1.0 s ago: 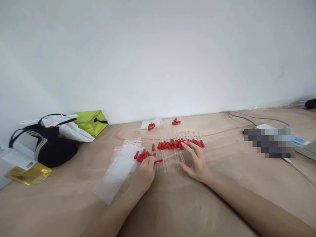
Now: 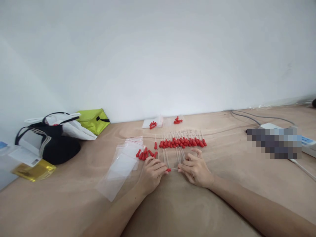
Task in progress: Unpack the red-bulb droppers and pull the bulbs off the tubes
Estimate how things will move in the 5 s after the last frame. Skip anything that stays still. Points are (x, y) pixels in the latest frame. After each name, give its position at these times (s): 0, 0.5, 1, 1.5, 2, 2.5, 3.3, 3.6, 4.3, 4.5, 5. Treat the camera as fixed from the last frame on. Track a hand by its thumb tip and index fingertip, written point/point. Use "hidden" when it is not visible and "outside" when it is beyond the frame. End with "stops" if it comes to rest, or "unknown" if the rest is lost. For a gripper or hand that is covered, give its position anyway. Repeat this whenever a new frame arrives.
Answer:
red dropper bulb: (168, 170) (149, 155) (138, 152) hidden hidden hidden hidden hidden hidden hidden hidden
clear dropper tube: (175, 169) (181, 157) (173, 152) hidden hidden hidden hidden hidden hidden hidden hidden
red dropper bulb: (156, 145) (156, 145) (156, 145) (156, 145) (154, 143) (169, 163) (172, 173) (172, 173) (161, 165) (145, 149) (143, 154)
clear dropper tube: (156, 138) (156, 138) (156, 138) (156, 138) (155, 135) (176, 162) (179, 172) (179, 172) (186, 160) (182, 150) (169, 158)
left hand: (168, 170)/(169, 173) (147, 159)/(151, 155) (141, 150)/(139, 147) (149, 151)/(149, 151) (154, 141)/(151, 144) (165, 164)/(164, 167) (170, 172)/(170, 175) (169, 172)/(169, 177) (156, 165)/(160, 164) (142, 152)/(145, 147) (148, 153)/(146, 150)
right hand: (180, 168)/(178, 171) (188, 160)/(185, 158) (177, 154)/(174, 156) (164, 170)/(168, 159) (188, 156)/(186, 153) (179, 167)/(175, 160) (181, 172)/(179, 172) (182, 172)/(180, 173) (193, 161)/(189, 160) (189, 156)/(183, 153) (169, 160)/(173, 159)

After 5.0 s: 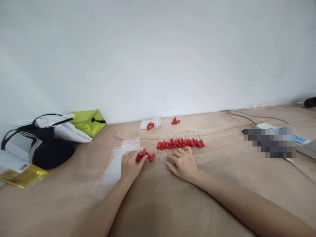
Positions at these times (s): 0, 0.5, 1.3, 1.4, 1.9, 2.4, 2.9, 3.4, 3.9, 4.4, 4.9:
red dropper bulb: (158, 147) (158, 147) (164, 161) (166, 161) (167, 165) (168, 169) (136, 150) (136, 154) hidden hidden hidden
clear dropper tube: hidden hidden (174, 157) (174, 160) (174, 165) (175, 168) (181, 153) (172, 157) hidden hidden hidden
red dropper bulb: hidden (145, 141) (145, 141) (145, 141) (145, 141) (145, 141) (145, 141) (145, 141) (144, 139) (150, 140) (167, 166)
clear dropper tube: hidden hidden (157, 137) (157, 137) (157, 137) (157, 137) (157, 137) (157, 137) (151, 135) (159, 139) (175, 165)
left hand: (146, 155)/(143, 152) (156, 150)/(154, 149) (160, 163)/(160, 163) (161, 162)/(161, 164) (168, 165)/(168, 165) (166, 167)/(166, 171) (136, 154)/(138, 150) (141, 154)/(138, 151) (145, 141)/(143, 140) (148, 143)/(148, 143) (165, 166)/(166, 166)
right hand: (167, 162)/(171, 161) (181, 172)/(180, 162) (177, 164)/(175, 152) (176, 162)/(173, 156) (177, 164)/(176, 165) (178, 167)/(177, 169) (187, 157)/(181, 155) (169, 162)/(171, 158) (176, 157)/(177, 156) (186, 154)/(184, 147) (176, 167)/(174, 164)

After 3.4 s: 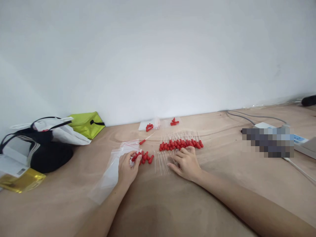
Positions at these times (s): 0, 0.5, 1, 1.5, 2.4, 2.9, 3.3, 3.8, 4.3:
red dropper bulb: (142, 142) (143, 141) (148, 142) (165, 168) (165, 175) (137, 155) (135, 157) hidden hidden
clear dropper tube: (149, 136) (149, 136) (157, 141) (173, 167) (173, 173) (178, 155) (171, 161) hidden hidden
red dropper bulb: hidden hidden hidden hidden (161, 148) (161, 148) (161, 148) (161, 148) (159, 141)
left hand: (140, 156)/(137, 153) (144, 143)/(142, 142) (147, 145)/(147, 145) (164, 168)/(165, 168) (165, 172)/(166, 177) (139, 158)/(141, 152) (141, 154)/(137, 151) (153, 149)/(151, 149) (159, 144)/(157, 146)
right hand: (169, 164)/(170, 159) (175, 159)/(176, 158) (185, 155)/(183, 148) (176, 168)/(173, 165) (178, 173)/(178, 174) (182, 157)/(178, 157) (172, 162)/(173, 158) (174, 162)/(175, 158) (185, 155)/(182, 154)

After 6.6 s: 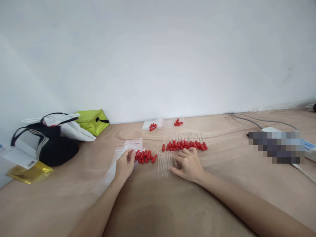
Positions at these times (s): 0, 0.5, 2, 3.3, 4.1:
red dropper bulb: hidden (168, 146) (171, 172) (153, 155) hidden
clear dropper tube: hidden hidden (177, 171) (185, 153) hidden
left hand: (135, 152)/(135, 151) (161, 152)/(160, 154) (172, 173)/(173, 171) (151, 158)/(154, 153) (159, 151)/(158, 151)
right hand: (170, 168)/(175, 163) (192, 158)/(191, 161) (180, 172)/(177, 171) (190, 156)/(185, 153) (173, 171)/(175, 159)

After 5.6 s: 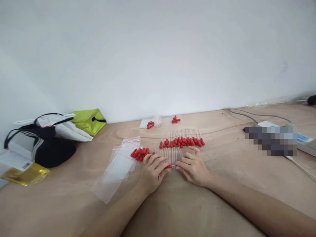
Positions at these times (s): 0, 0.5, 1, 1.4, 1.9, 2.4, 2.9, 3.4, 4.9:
red dropper bulb: (168, 167) (167, 171) (140, 154) (137, 155) hidden hidden hidden hidden hidden
clear dropper tube: (174, 167) (173, 171) (176, 150) (169, 159) hidden hidden hidden hidden hidden
red dropper bulb: hidden hidden hidden hidden (165, 143) (165, 138) (166, 161) (169, 165) (135, 149)
left hand: (169, 168)/(170, 165) (163, 169)/(164, 173) (144, 152)/(144, 147) (143, 152)/(140, 150) (151, 151)/(150, 150) (165, 139)/(163, 142) (162, 162)/(162, 163) (170, 165)/(169, 167) (138, 146)/(135, 146)
right hand: (178, 167)/(175, 166) (180, 168)/(177, 169) (180, 152)/(176, 151) (169, 159)/(170, 157) (173, 160)/(174, 155) (185, 149)/(183, 150) (176, 163)/(173, 156) (177, 165)/(176, 167) (179, 157)/(177, 155)

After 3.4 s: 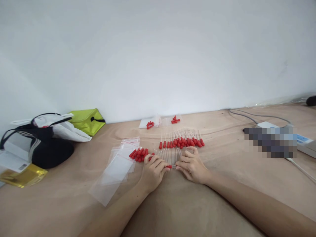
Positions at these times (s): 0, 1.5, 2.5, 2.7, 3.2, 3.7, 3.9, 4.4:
red dropper bulb: (168, 167) (134, 149) hidden hidden hidden hidden hidden hidden
clear dropper tube: (174, 167) (177, 159) hidden hidden hidden hidden hidden hidden
red dropper bulb: hidden hidden (182, 142) (179, 142) (185, 143) (178, 164) (180, 163) (179, 169)
left hand: (169, 167)/(168, 168) (138, 147)/(135, 146) (183, 178)/(172, 152) (187, 176)/(175, 149) (173, 165)/(169, 149) (167, 164)/(170, 162) (168, 163)/(170, 164) (167, 167)/(169, 171)
right hand: (176, 166)/(176, 168) (179, 158)/(177, 156) (179, 143)/(180, 141) (180, 142)/(179, 142) (190, 146)/(185, 145) (186, 164)/(181, 166) (180, 168)/(177, 162) (179, 170)/(179, 168)

